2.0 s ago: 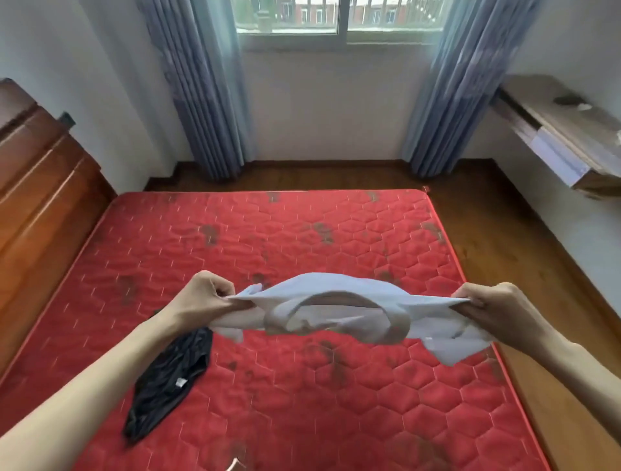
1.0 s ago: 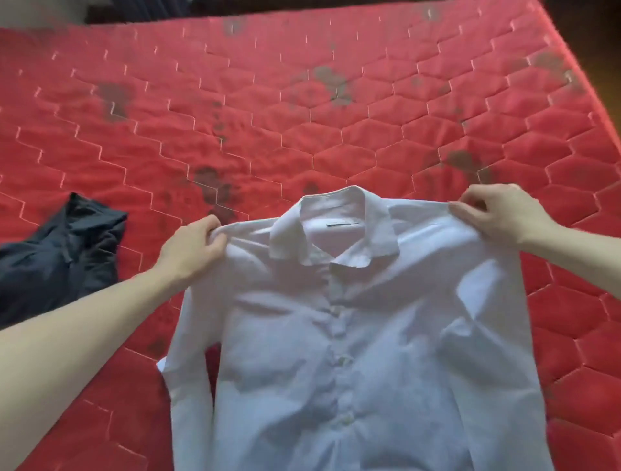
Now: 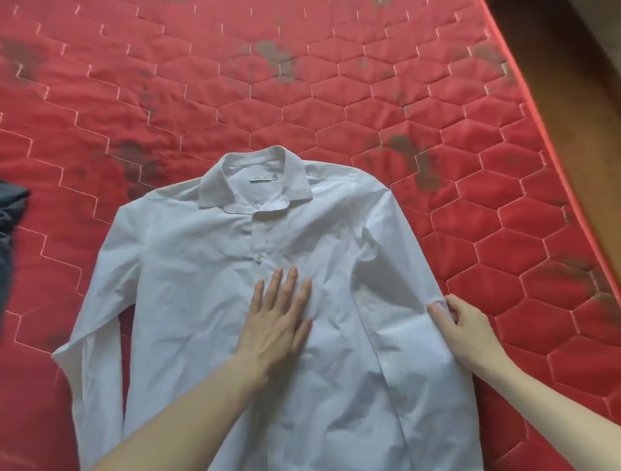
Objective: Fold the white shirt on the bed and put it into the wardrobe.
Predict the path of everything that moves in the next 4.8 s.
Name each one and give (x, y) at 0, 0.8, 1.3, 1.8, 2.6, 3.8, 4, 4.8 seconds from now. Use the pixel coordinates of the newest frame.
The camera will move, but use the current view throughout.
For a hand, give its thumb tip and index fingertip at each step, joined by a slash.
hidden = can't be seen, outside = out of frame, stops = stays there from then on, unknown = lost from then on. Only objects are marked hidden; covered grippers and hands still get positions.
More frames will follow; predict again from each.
white button-up shirt: (277, 364) (323, 352) (348, 326) (332, 325) (321, 348) (278, 341) (283, 341) (301, 316)
left hand: (304, 321)/(300, 288) (379, 210)/(391, 181) (397, 184)/(395, 181) (415, 272)/(397, 240) (405, 299)/(390, 282) (171, 249)/(173, 259) (170, 251)/(171, 264) (344, 197)/(343, 189)
right hand: (432, 306)/(447, 326) (541, 279)/(555, 282) (616, 252)/outside outside (531, 211)/(536, 244) (332, 231)/(331, 214) (391, 254)/(416, 222) (418, 262)/(421, 229)

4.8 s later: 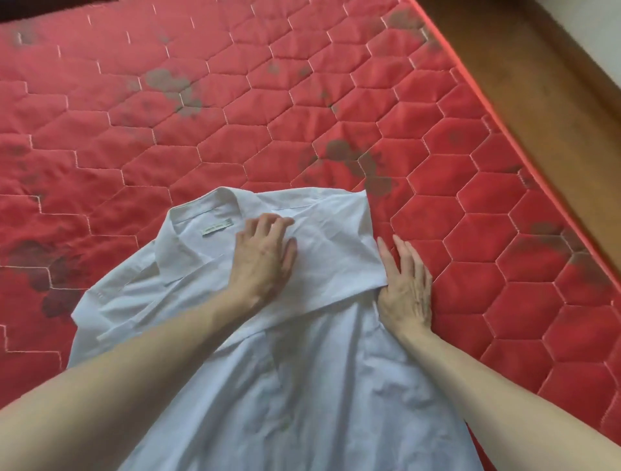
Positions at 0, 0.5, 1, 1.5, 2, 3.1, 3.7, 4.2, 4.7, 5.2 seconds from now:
white button-up shirt: (281, 388) (301, 359) (299, 372) (298, 382) (309, 398) (300, 411) (301, 426) (288, 436) (239, 453) outside
left hand: (291, 239)/(288, 226) (365, 196)/(358, 197) (367, 239)/(374, 213) (363, 266)/(372, 241) (378, 291)/(384, 258) (365, 399)/(379, 356) outside/(365, 433) (89, 442)/(40, 426) (95, 441)/(86, 455) outside
right hand: (391, 281)/(384, 242) (395, 281)/(393, 237) (391, 280)/(401, 244) (384, 290)/(403, 259) (449, 357)/(451, 371) outside (351, 422)/(336, 383) (160, 349)/(150, 314) (139, 345)/(142, 300) (140, 345)/(145, 301)

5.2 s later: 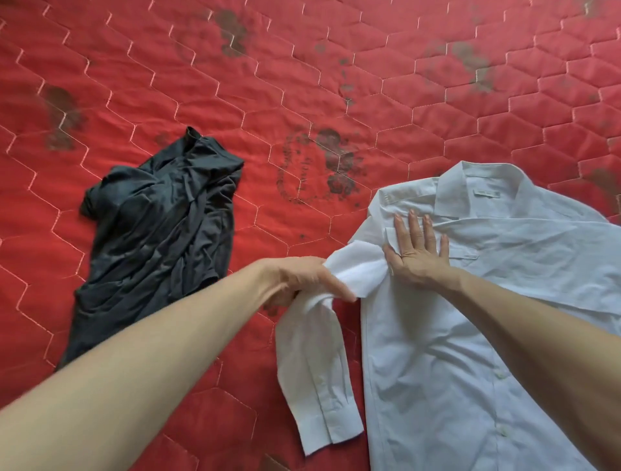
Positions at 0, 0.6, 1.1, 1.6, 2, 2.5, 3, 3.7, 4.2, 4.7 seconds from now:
white button-up shirt: (485, 369) (473, 356) (453, 341) (421, 340) (397, 335) (385, 341) (423, 360) (535, 367) (517, 348) (502, 350)
left hand: (351, 304)/(346, 295) (284, 261)/(278, 274) (150, 222)/(174, 209) (142, 306)/(132, 287) (123, 296)/(109, 295) (66, 258)/(68, 270) (187, 240)/(187, 249) (415, 207)/(394, 232) (398, 193)/(380, 207) (392, 220)/(380, 210)
right hand: (385, 246)/(396, 217) (385, 247)/(395, 219) (387, 251)/(392, 226) (324, 237)/(328, 213) (250, 246)/(255, 239) (258, 266)/(269, 234) (195, 328)/(218, 245) (611, 213)/(616, 206) (596, 260)/(602, 266) (599, 262)/(594, 272)

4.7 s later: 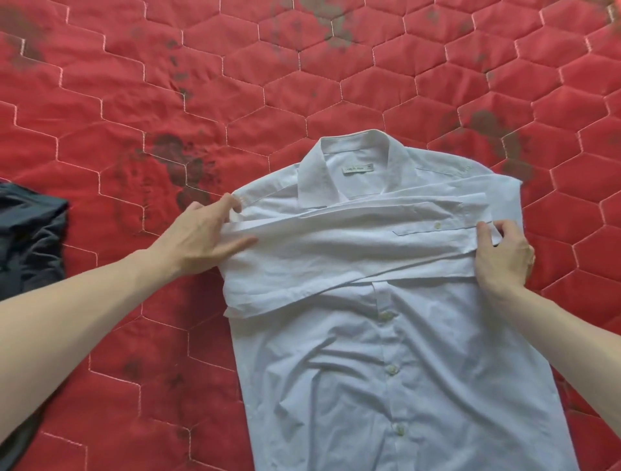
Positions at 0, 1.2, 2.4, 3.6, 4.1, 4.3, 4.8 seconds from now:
white button-up shirt: (390, 350) (386, 347) (391, 378) (395, 396) (398, 399) (398, 396) (417, 374)
left hand: (250, 233)/(236, 223) (275, 240)/(272, 224) outside/(339, 463) outside outside outside (249, 455)/(267, 434)
right hand: (485, 222)/(485, 232) (414, 237)/(417, 203) (456, 458)/(453, 406) outside outside outside (601, 390)/(584, 382)

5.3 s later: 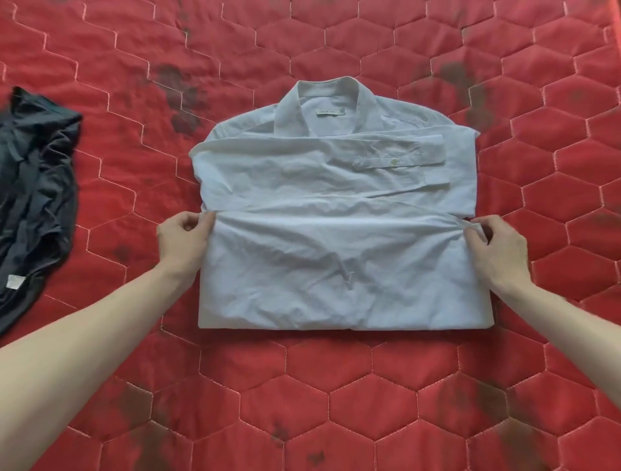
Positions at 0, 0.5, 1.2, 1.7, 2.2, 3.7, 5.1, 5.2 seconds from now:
white button-up shirt: (340, 218) (340, 219) (340, 224) (344, 294) (349, 262) (336, 225) stops
left hand: (211, 211)/(212, 224) (289, 298)/(293, 264) (213, 313)/(242, 280) (197, 401)/(201, 381) (173, 258)/(185, 266) (295, 229)/(292, 196) (460, 227)/(439, 206) unknown
right hand: (472, 227)/(472, 227) (419, 281)/(424, 246) (474, 307)/(449, 277) (516, 442)/(497, 413) (547, 259)/(536, 268) (353, 219)/(358, 187) (464, 219)/(452, 221) unknown

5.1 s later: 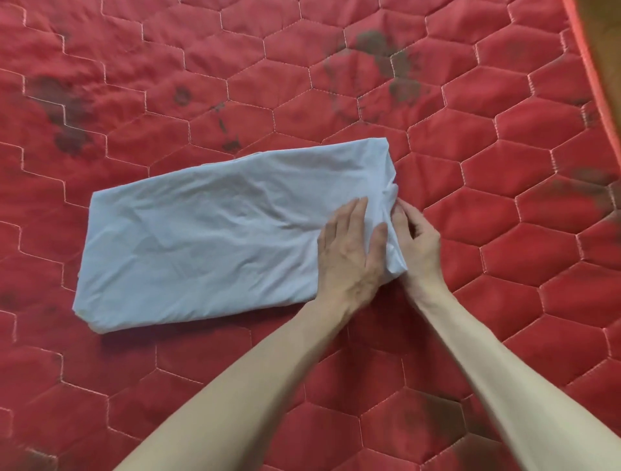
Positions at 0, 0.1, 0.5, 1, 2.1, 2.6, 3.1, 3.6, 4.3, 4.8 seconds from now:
white button-up shirt: (243, 238) (235, 239) (197, 244) (139, 238) (153, 248) (164, 250) (169, 250) (160, 263) outside hidden

